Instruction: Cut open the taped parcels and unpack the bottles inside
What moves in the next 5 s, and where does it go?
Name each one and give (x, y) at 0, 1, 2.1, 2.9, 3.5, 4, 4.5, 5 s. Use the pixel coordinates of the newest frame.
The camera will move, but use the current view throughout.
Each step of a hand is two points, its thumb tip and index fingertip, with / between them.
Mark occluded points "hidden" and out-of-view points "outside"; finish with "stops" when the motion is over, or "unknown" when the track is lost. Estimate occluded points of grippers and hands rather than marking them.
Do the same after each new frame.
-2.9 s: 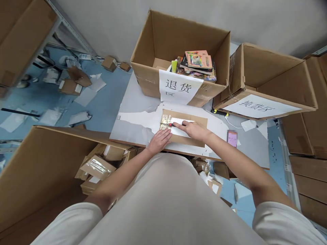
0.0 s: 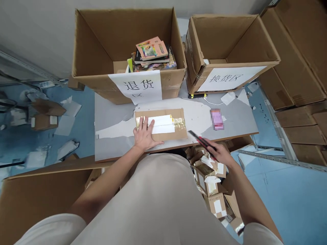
taped cardboard parcel: (160, 125) (154, 118) (154, 121) stops
red and black utility knife: (202, 142) (177, 118) (185, 113) (186, 127) (192, 134) (202, 126) (187, 126) (189, 126)
left hand: (163, 142)/(154, 121) (146, 141)/(143, 141) (129, 130)/(128, 133) (165, 133)/(155, 110) (165, 132)/(155, 109) unknown
right hand: (208, 147)/(205, 138) (176, 121)/(177, 120) (186, 113)/(185, 112) (187, 128)/(185, 128) (194, 137)/(190, 134) (202, 128)/(199, 127) (187, 127)/(185, 124) (190, 129)/(188, 124)

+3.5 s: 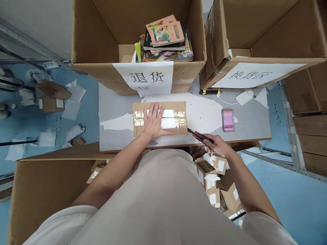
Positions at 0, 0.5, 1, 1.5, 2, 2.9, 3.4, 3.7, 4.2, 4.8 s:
red and black utility knife: (201, 137) (214, 130) (196, 128) (199, 128) (200, 132) (199, 118) (195, 114) (189, 118) (194, 116) (199, 121)
right hand: (203, 142)/(198, 137) (214, 133)/(209, 130) (197, 130)/(194, 125) (200, 133)/(197, 126) (203, 139)/(199, 132) (201, 128)/(203, 120) (194, 123)/(198, 115) (193, 123)/(191, 115) (196, 118)/(195, 111) (202, 126)/(201, 117)

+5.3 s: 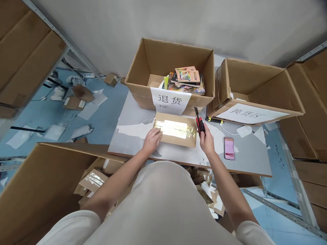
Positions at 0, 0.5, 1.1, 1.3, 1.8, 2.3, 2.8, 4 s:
red and black utility knife: (200, 123) (170, 126) (177, 127) (205, 132) (211, 138) (206, 141) (208, 144) (204, 149)
left hand: (162, 136)/(163, 132) (162, 137)/(165, 134) (162, 137)/(165, 133) (162, 136)/(165, 132) (170, 139)/(168, 128) (174, 142)/(172, 122) (174, 142)/(172, 122) (163, 115)/(163, 111)
right hand: (201, 132)/(203, 122) (178, 128)/(166, 124) (187, 129)/(176, 126) (211, 133)/(196, 130) (217, 145)/(215, 138) (208, 147)/(208, 140) (212, 151)/(209, 143) (205, 152)/(204, 151)

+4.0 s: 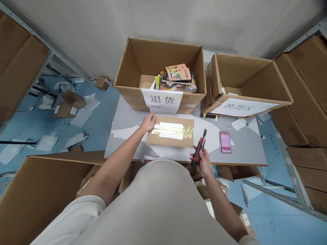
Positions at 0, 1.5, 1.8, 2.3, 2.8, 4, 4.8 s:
red and black utility knife: (200, 147) (198, 129) (199, 138) (200, 137) (194, 137) (194, 148) (196, 141)
left hand: (156, 117)/(157, 112) (147, 139)/(143, 138) (162, 141)/(159, 127) (171, 148)/(166, 127) (172, 148)/(167, 127) unknown
right hand: (201, 150)/(200, 149) (198, 130)/(198, 130) (199, 141)/(200, 136) (199, 147)/(200, 139) (198, 147)/(199, 140) (202, 160)/(200, 151) (198, 136)/(202, 128)

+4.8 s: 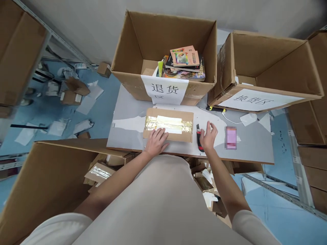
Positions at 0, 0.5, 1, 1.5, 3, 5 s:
red and black utility knife: (199, 138) (197, 145) stops
small green and white product box: hidden hidden (165, 123) (165, 123) (165, 123) (162, 117)
left hand: (167, 143)/(168, 134) (166, 148)/(168, 135) (166, 153)/(169, 137) (153, 144)/(156, 119) (167, 133)/(165, 133) (144, 124)/(126, 101)
right hand: (201, 130)/(207, 121) (176, 119)/(170, 112) (174, 108)/(175, 109) (177, 128)/(173, 123) (169, 132)/(169, 126) (175, 120)/(174, 111)

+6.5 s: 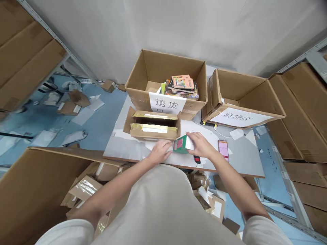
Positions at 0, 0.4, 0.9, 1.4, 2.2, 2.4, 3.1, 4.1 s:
left hand: (172, 152)/(174, 144) (184, 159)/(178, 141) (182, 156)/(181, 140) (181, 157)/(183, 140) (185, 150)/(182, 136) (184, 149)/(183, 136) (185, 160)/(182, 141) (183, 159)/(181, 147)
right hand: (188, 150)/(185, 134) (180, 148)/(183, 138) (184, 154)/(182, 143) (187, 147)/(183, 139) (187, 157)/(184, 147) (188, 157)/(184, 147) (193, 154)/(191, 152) (184, 155)/(185, 149)

